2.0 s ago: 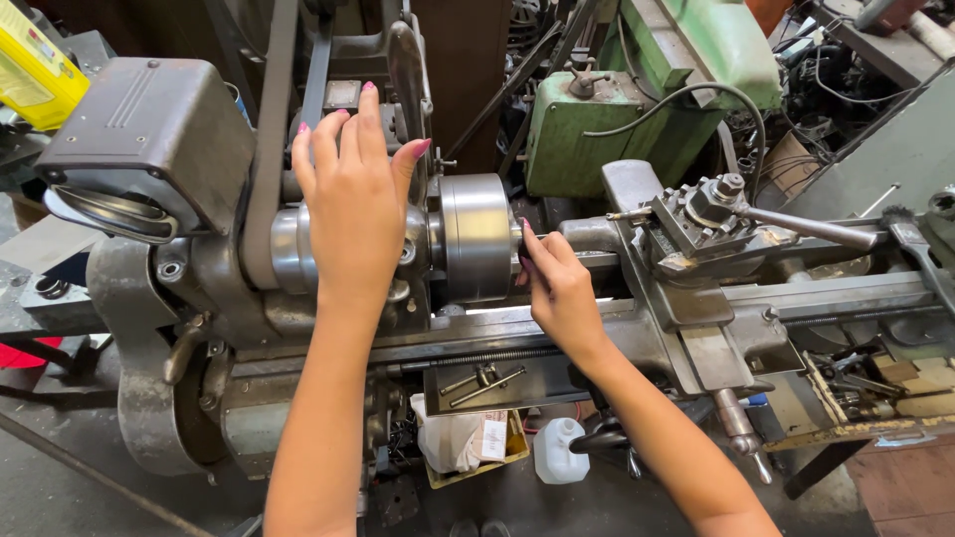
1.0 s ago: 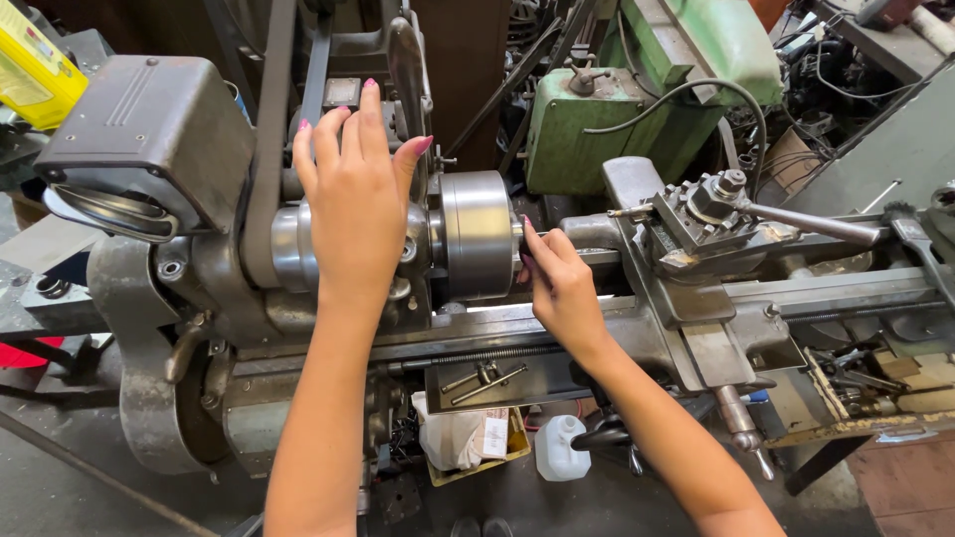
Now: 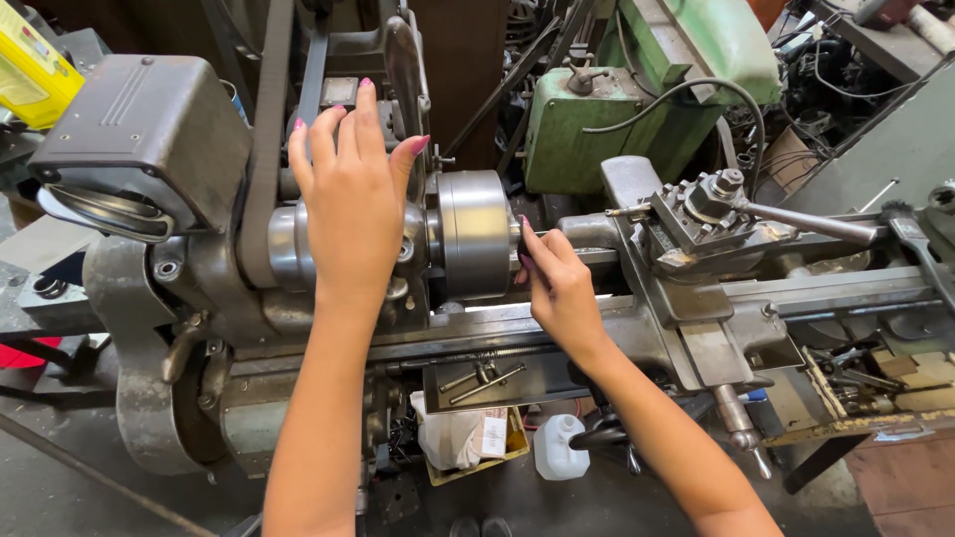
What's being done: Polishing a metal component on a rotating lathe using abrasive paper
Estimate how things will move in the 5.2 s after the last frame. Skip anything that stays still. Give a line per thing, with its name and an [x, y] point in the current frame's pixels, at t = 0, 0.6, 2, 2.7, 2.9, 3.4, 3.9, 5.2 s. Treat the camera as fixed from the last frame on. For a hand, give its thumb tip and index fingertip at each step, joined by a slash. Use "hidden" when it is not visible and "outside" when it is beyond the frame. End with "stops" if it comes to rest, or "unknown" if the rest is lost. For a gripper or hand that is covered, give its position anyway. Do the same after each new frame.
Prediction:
small dark piece of abrasive paper: [519, 237] [542, 224] [520, 242] stops
right hand: [530, 264]/[519, 220] [545, 244]/[535, 218] [526, 261]/[516, 227] stops

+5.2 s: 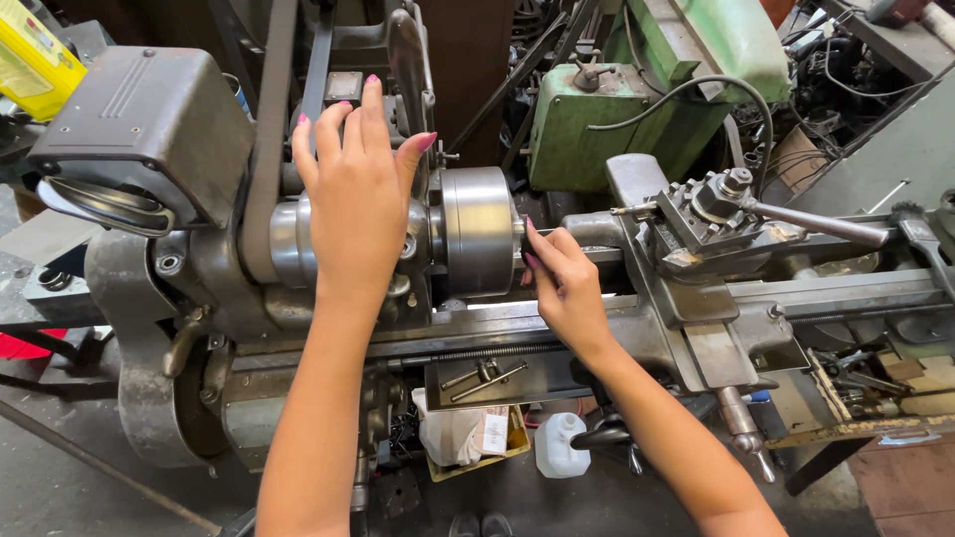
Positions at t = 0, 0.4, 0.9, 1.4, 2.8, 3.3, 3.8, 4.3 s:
small dark piece of abrasive paper: [525, 239] [525, 238] [524, 237] [524, 238] [525, 237] [526, 238] [525, 239] [551, 220]
right hand: [534, 261]/[520, 224] [532, 259]/[520, 222] [532, 259]/[520, 223] [532, 258]/[520, 223] [532, 260]/[520, 223] [532, 259]/[520, 223] [533, 260]/[519, 223] [556, 240]/[548, 211]

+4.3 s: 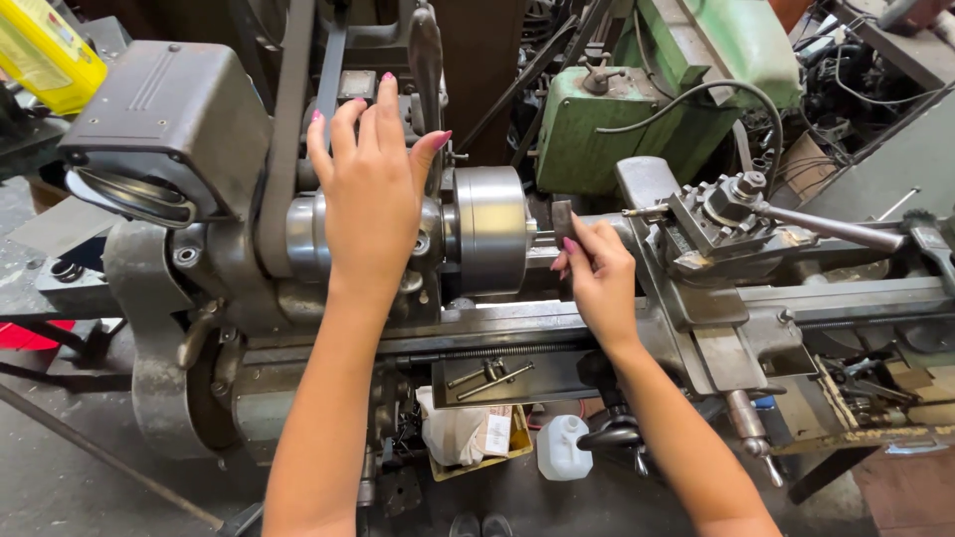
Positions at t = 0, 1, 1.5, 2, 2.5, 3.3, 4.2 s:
small dark piece of abrasive paper: [563, 221] [537, 237] stops
right hand: [567, 241]/[560, 211] [544, 257]/[535, 220] stops

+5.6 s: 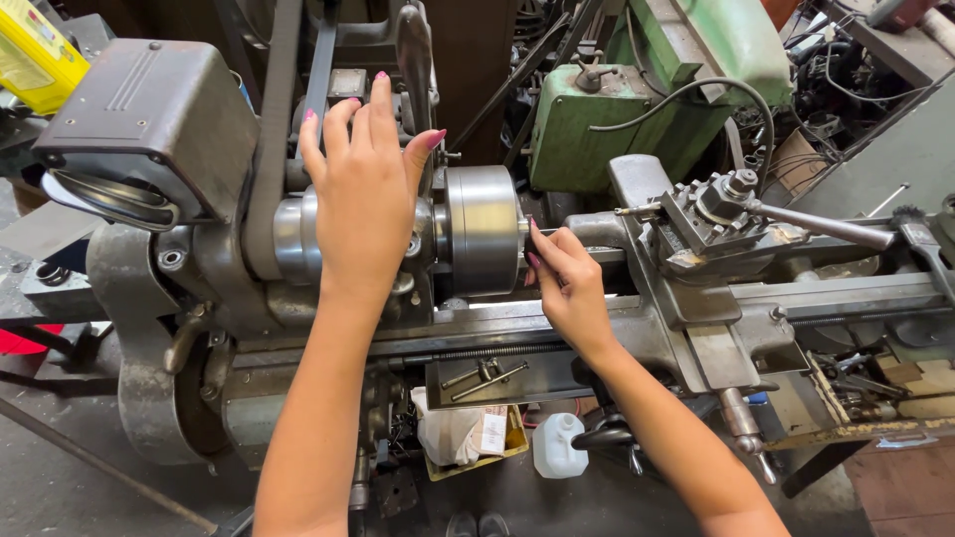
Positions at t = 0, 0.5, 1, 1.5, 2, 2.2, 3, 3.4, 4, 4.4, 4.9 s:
small dark piece of abrasive paper: [528, 237] [529, 238] [530, 237] [529, 237] [529, 237] [529, 237] [529, 237] [528, 238] [558, 211] [532, 225] [484, 240]
left hand: [439, 130]/[379, 80] [441, 131]/[381, 80] [441, 133]/[381, 80] [442, 131]/[380, 80] [444, 133]/[381, 82] [445, 137]/[382, 81] [446, 134]/[383, 80] [446, 136]/[382, 81] [428, 131]/[386, 89] [392, 166]/[350, 124] [331, 171]/[291, 133]
right hand: [535, 258]/[523, 223] [536, 257]/[524, 223] [535, 257]/[523, 223] [535, 258]/[525, 222] [535, 257]/[524, 221] [535, 258]/[523, 223] [535, 257]/[524, 222] [536, 254]/[525, 221] [560, 234]/[551, 212] [539, 243]/[534, 229] [495, 260]/[515, 271]

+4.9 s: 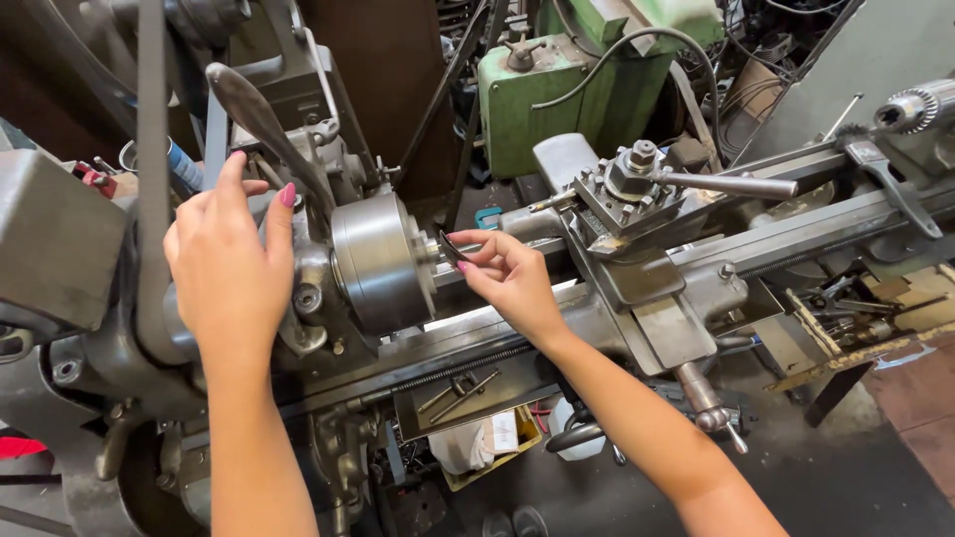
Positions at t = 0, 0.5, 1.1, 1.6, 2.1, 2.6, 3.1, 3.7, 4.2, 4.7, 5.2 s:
small dark piece of abrasive paper: [451, 248] [494, 231] [517, 224] [502, 226] [518, 214] [541, 208] [515, 211] [500, 224] stops
left hand: [286, 194]/[243, 161] [336, 170]/[296, 133] [380, 158]/[329, 122] [383, 157]/[337, 123] stops
right hand: [463, 266]/[483, 276] [505, 241]/[507, 215] [530, 232]/[527, 213] [516, 233]/[509, 214] [541, 221]/[527, 198] [540, 217]/[540, 198] [531, 211]/[513, 212] [517, 222]/[504, 227] [513, 224]/[498, 227] stops

